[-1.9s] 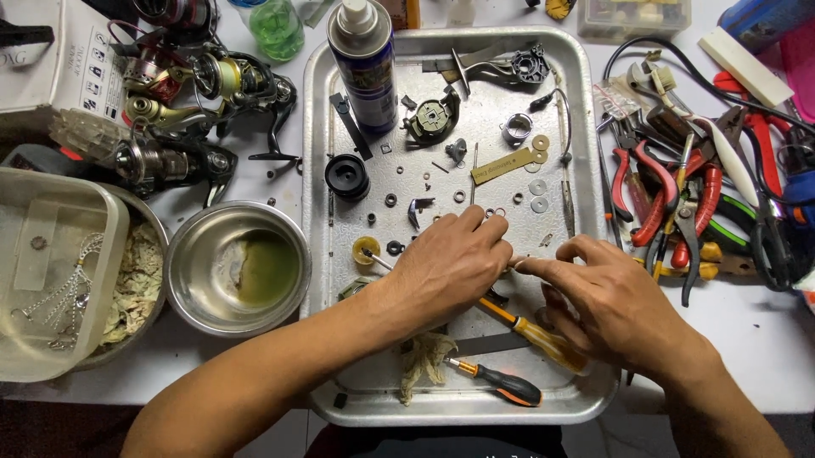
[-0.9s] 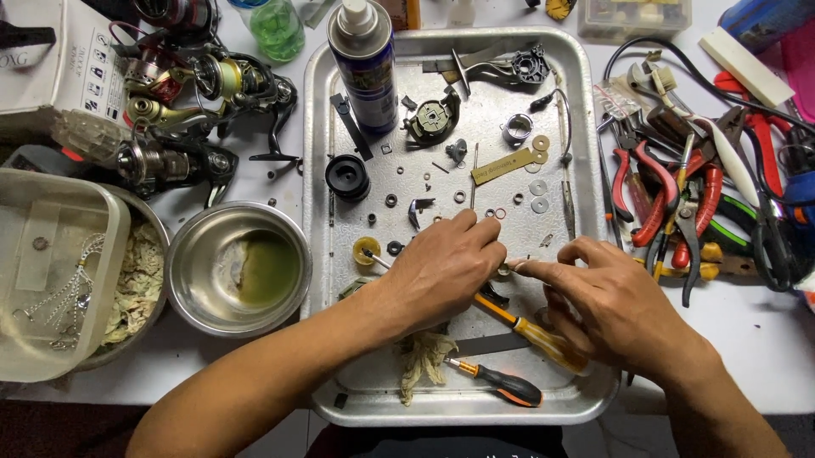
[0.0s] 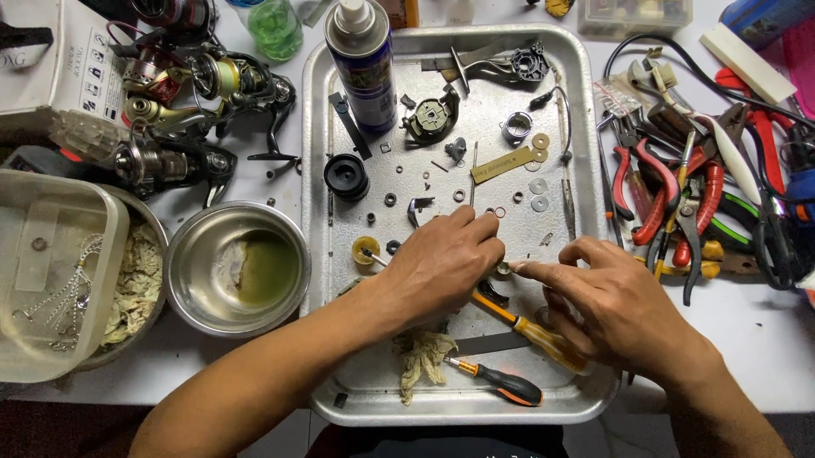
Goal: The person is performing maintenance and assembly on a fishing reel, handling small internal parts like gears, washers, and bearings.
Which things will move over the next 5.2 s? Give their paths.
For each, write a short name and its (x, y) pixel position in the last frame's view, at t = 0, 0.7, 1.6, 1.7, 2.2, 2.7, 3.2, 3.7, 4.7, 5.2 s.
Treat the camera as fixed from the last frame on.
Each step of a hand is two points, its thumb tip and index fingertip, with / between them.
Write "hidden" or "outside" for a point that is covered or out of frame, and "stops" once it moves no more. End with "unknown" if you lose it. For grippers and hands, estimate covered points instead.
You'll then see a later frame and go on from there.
left hand: (480, 251)/(481, 261) (490, 252)/(483, 260) (497, 262)/(484, 263) (495, 262)/(484, 262) (498, 260)/(489, 262) (489, 253)/(477, 258) stops

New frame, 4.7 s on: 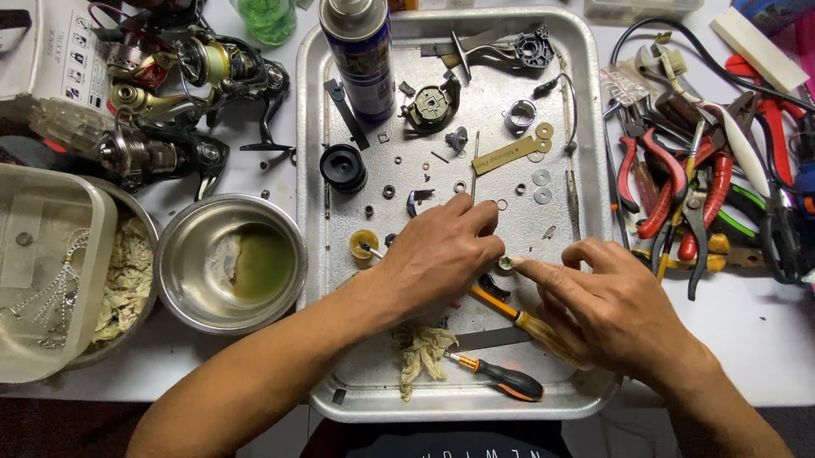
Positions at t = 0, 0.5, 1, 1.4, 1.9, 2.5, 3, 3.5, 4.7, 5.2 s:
left hand: (490, 248)/(480, 253) (494, 247)/(480, 250) (504, 270)/(497, 263) (498, 266)/(514, 231) (503, 268)/(502, 254) (493, 259)/(482, 257) (496, 254)/(482, 255) (493, 254)/(483, 254) (495, 255)/(482, 254) (497, 260)/(481, 257)
right hand: (545, 285)/(518, 262) (542, 285)/(518, 262) (531, 271)/(532, 253) (536, 265)/(533, 256) (528, 264)/(527, 278) (545, 292)/(521, 253) (548, 284)/(519, 257) stops

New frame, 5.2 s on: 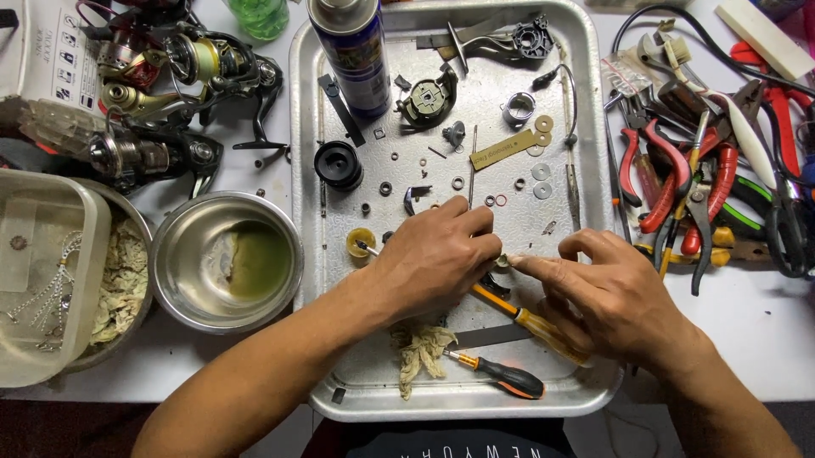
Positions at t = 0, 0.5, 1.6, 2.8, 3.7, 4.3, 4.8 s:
left hand: (497, 257)/(480, 254) (497, 261)/(482, 254) (497, 267)/(486, 252) (497, 266)/(488, 254) (327, 206)/(334, 201) (233, 66)/(236, 115) (301, 69)/(315, 58)
right hand: (545, 285)/(516, 257) (543, 283)/(515, 257) (538, 283)/(514, 254) (536, 284)/(515, 253) (548, 242)/(533, 227) (517, 231)/(497, 214) (528, 229)/(512, 215)

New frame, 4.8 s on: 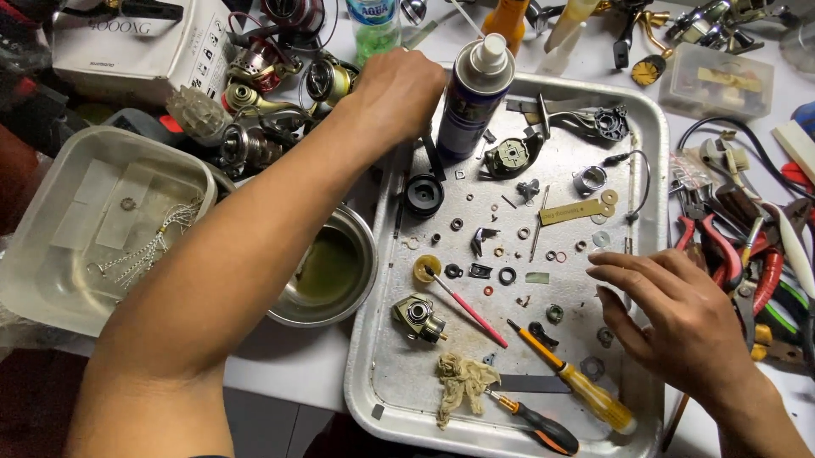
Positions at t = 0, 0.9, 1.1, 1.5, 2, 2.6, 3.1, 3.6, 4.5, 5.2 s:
stained beige rag: (463, 383) (463, 383) (463, 383) (463, 383) (463, 383) (463, 383) (463, 383) (463, 383) (445, 385) (434, 368)
left hand: (407, 106)/(420, 100) (480, 244)/(492, 211) (543, 312)/(546, 276) (558, 315)/(561, 278) (550, 316)/(542, 272) (530, 336)/(521, 298) (256, 257)/(248, 237) (286, 275)/(313, 248) (452, 400)/(448, 386) (405, 370)/(391, 340)
right hand: (600, 289)/(588, 273) (605, 316)/(596, 291) (581, 333)/(566, 310) (561, 303)/(554, 312) (570, 297)/(553, 301) (546, 347)/(538, 329) (318, 266)/(344, 260) (478, 249)/(503, 248) (465, 401)/(481, 403) (783, 228)/(786, 221)

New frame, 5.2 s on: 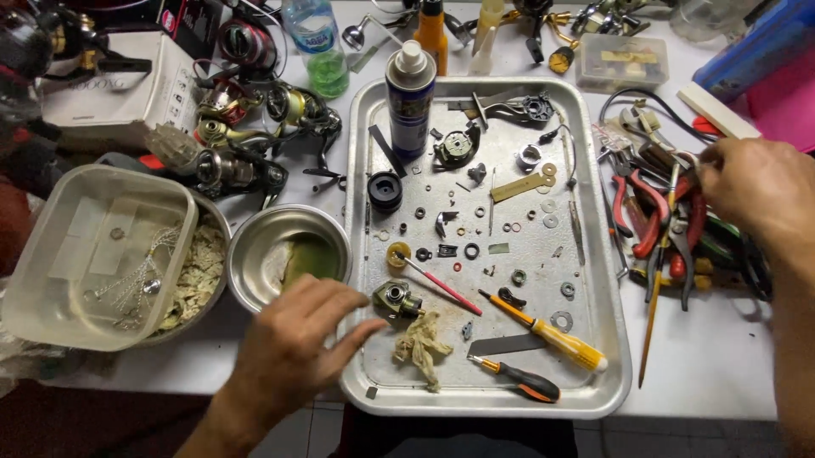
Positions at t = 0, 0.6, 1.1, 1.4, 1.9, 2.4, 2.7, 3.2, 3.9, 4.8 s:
white and pink toothbrush: (698, 163) (644, 174) (581, 187) (404, 264) (334, 242) (331, 234) (329, 239) (330, 231) (342, 199) (288, 207)
left hand: (382, 329)/(367, 306) (300, 273)/(307, 265) (312, 267)/(301, 269) (290, 268)/(295, 271) (280, 268)/(296, 244) (276, 262)/(290, 240) (274, 263)/(287, 237) (273, 263)/(287, 237) (269, 262)/(266, 231) (286, 273)/(287, 263)

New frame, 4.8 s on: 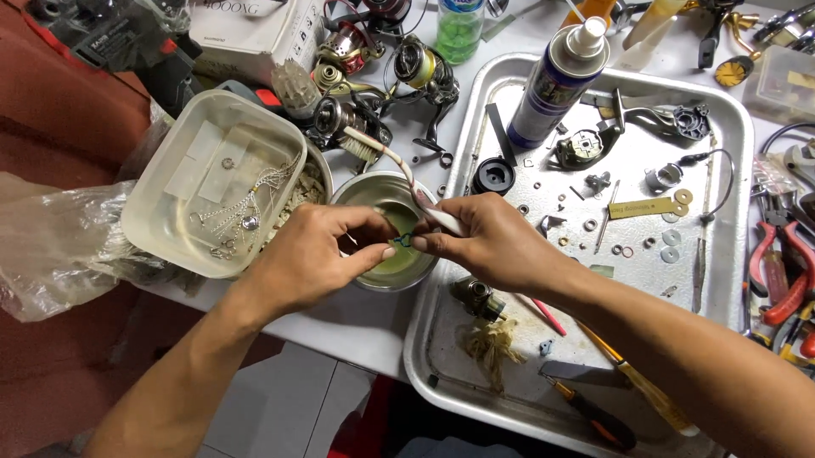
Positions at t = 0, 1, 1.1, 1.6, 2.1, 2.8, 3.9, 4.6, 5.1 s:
white and pink toothbrush: (410, 181) (435, 228) (429, 246) (424, 253) (432, 253) (427, 251) (431, 252) (421, 263) (435, 259)
small blue ring washer: (401, 240) (382, 216) (378, 220) (379, 222) (385, 224) (391, 229) (380, 222) (379, 227) (383, 238)
left hand: (395, 250)/(397, 239) (372, 225)/(367, 215) (373, 227)/(368, 217) (381, 229)/(377, 224) (375, 227)/(374, 226) (387, 234)/(387, 227) (372, 227)/(367, 225) (373, 224)/(367, 228) (372, 233)/(374, 233)
right hand: (416, 245)/(421, 249) (467, 270)/(451, 235) (463, 290)/(442, 241) (478, 299)/(440, 245) (456, 272)/(452, 244) (461, 297)/(444, 247) (460, 303)/(447, 249) (454, 308)/(443, 283) (494, 272)/(452, 246)

